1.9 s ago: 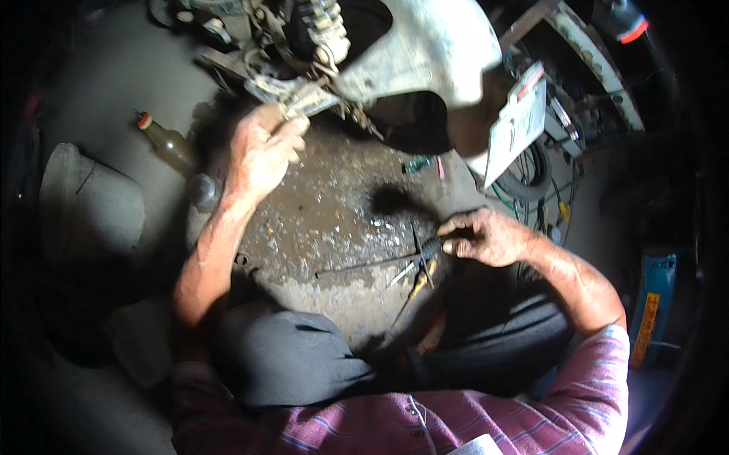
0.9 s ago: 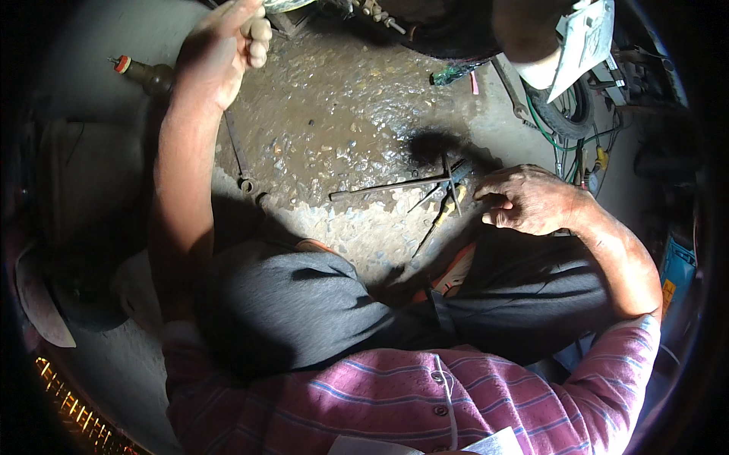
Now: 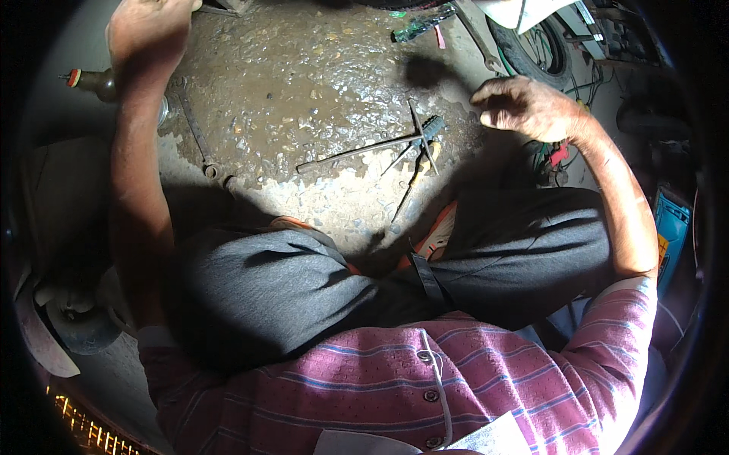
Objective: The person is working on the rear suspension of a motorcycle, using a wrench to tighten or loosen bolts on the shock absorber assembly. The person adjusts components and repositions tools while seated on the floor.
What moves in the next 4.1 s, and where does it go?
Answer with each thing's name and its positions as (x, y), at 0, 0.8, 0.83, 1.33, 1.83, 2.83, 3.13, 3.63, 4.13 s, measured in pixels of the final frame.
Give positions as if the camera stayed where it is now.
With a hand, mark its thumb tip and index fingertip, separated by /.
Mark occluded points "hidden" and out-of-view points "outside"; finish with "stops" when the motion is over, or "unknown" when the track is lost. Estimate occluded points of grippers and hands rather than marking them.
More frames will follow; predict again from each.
green and black plastic wrapping: (419, 27) (419, 27) (419, 27) (419, 27) (419, 27) (419, 27) (419, 27) outside outside
left hand: outside outside outside outside/(197, 5) (170, 7)/(164, 14) (126, 24)/(137, 17) (122, 25)/(121, 10) (134, 11)/(128, 0) (136, 11)/(129, 6)
right hand: (483, 120)/(476, 100) (497, 105)/(484, 81) (500, 103)/(487, 81) (508, 132)/(505, 139) (453, 111)/(453, 112) (427, 51)/(430, 51) (449, 42)/(451, 38) (421, 20)/(419, 15) unknown

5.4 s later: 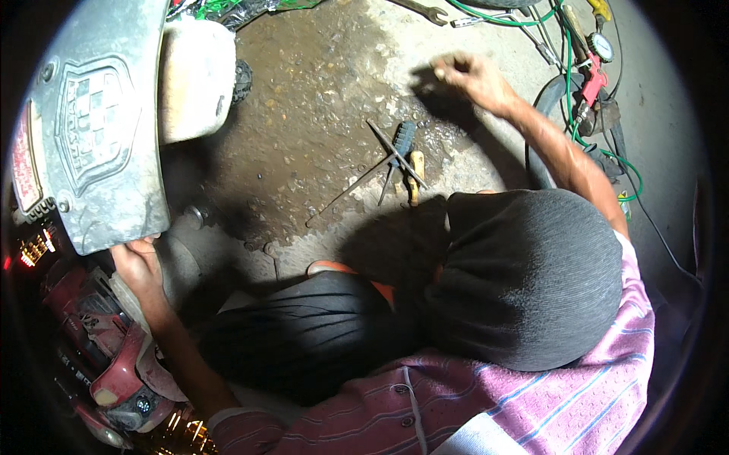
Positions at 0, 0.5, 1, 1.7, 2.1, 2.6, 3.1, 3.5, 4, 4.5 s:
small metal nut: hidden hidden hidden (418, 119) (425, 121) (431, 118) (427, 126) (422, 135) hidden hidden
left hand: (110, 229)/(119, 213) (131, 209)/(131, 201) (137, 209)/(132, 195) (138, 211)/(133, 195) (139, 212)/(133, 197) (118, 215)/(131, 214) (118, 215)/(125, 204) (125, 215)/(132, 198) (122, 209)/(134, 210) (116, 216)/(120, 213)
right hand: (438, 71)/(432, 67) (422, 165)/(427, 150) (414, 172)/(412, 162) (427, 132)/(423, 121) (428, 122)/(429, 117) (442, 118)/(436, 112) (437, 127)/(425, 114) (431, 135)/(421, 123) (415, 190)/(407, 187) (401, 207)/(395, 208)

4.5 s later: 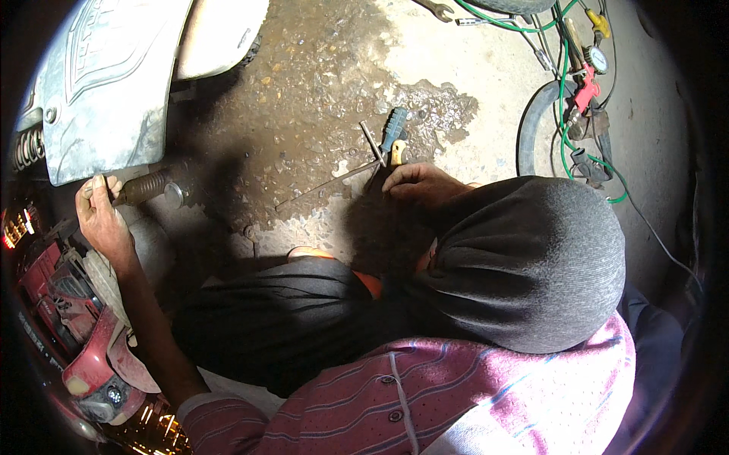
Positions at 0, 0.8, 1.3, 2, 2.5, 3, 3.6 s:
small silver wrench: hidden (102, 159) (107, 151) (116, 144) hidden hidden hidden
left hand: (97, 182)/(101, 179) (90, 179)/(118, 174) (109, 167)/(118, 168) (119, 159)/(136, 160) (270, 185)/(276, 188) (252, 176)/(257, 173) (332, 98)/(318, 60)
right hand: (391, 194)/(384, 195) (407, 175)/(400, 176) (404, 171)/(397, 172) (417, 128)/(404, 123) (405, 121)/(400, 124) (406, 57)/(426, 78) (283, 15)/(274, 47)

